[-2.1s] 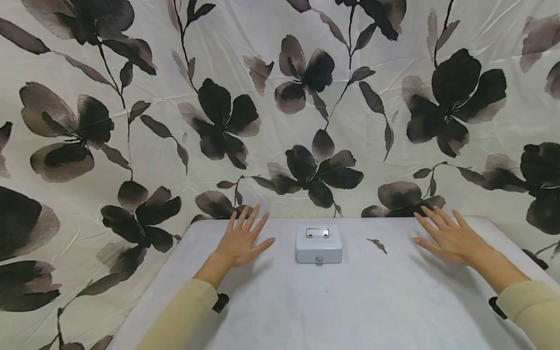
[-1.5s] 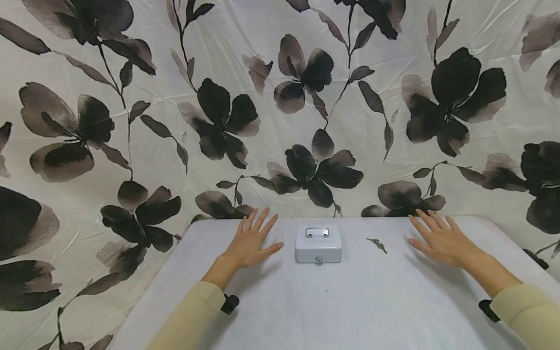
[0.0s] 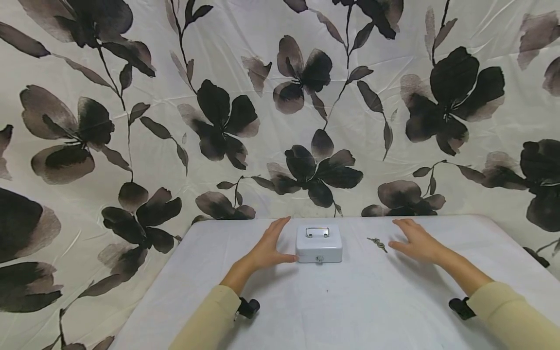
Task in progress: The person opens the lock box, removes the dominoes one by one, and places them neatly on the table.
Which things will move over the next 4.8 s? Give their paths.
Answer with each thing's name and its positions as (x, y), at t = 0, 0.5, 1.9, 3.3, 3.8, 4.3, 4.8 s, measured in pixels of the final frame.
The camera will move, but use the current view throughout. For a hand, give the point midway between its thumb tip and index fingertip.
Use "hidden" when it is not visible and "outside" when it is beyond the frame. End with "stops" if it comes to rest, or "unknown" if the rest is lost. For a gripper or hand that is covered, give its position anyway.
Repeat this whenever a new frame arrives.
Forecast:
left hand: (287, 236) (291, 238) (294, 240) stops
right hand: (381, 231) (377, 234) (370, 241) stops

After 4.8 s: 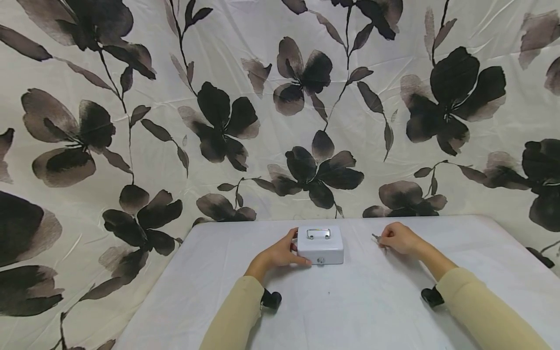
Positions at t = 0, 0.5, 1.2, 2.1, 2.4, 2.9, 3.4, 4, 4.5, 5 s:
small keys on a ring: (379, 240) (384, 239) (385, 240) (376, 244) (372, 246) (366, 250) (358, 253) (352, 255) (343, 257) (333, 259)
right hand: (371, 240) (375, 240) (375, 241) (365, 245) (363, 247) (356, 251) (348, 254) (341, 256) (333, 257) (325, 261)

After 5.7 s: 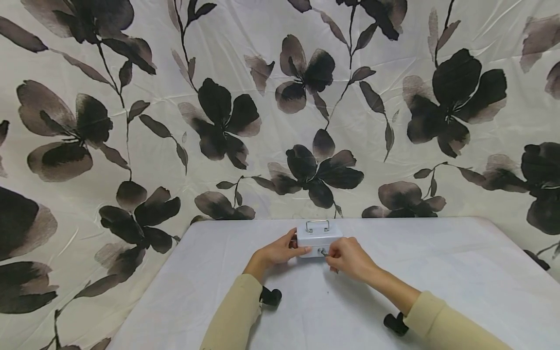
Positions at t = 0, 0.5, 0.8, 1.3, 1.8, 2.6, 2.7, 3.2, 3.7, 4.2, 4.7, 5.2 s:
small keys on a ring: (327, 256) (325, 255) (324, 255) (323, 254) (322, 254) (320, 261) stops

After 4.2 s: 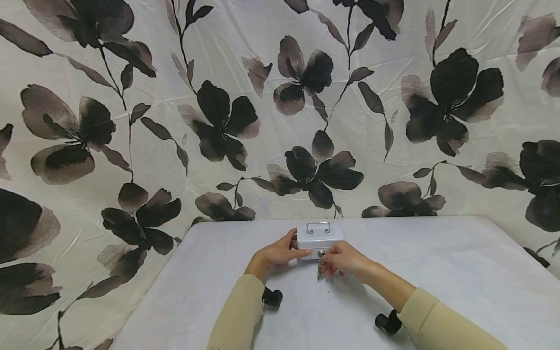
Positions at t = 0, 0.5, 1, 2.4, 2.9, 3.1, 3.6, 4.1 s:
right hand: (314, 261) (313, 260) (313, 262) (332, 235) (327, 232) stops

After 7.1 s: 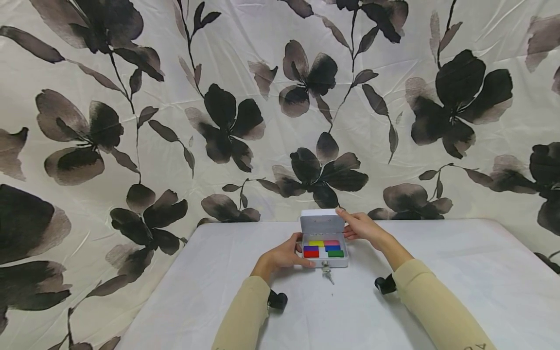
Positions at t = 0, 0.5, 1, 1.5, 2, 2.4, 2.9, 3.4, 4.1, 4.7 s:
right hand: (332, 215) (331, 213) (331, 213) (332, 212) (333, 212) (332, 213) (333, 220) (331, 231) (327, 249) (326, 253)

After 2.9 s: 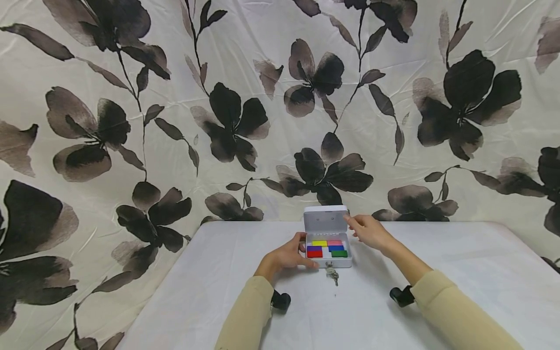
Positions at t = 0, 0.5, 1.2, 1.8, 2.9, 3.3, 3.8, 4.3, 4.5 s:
right hand: (337, 220) (335, 231) (331, 249) (330, 253) (326, 253) stops

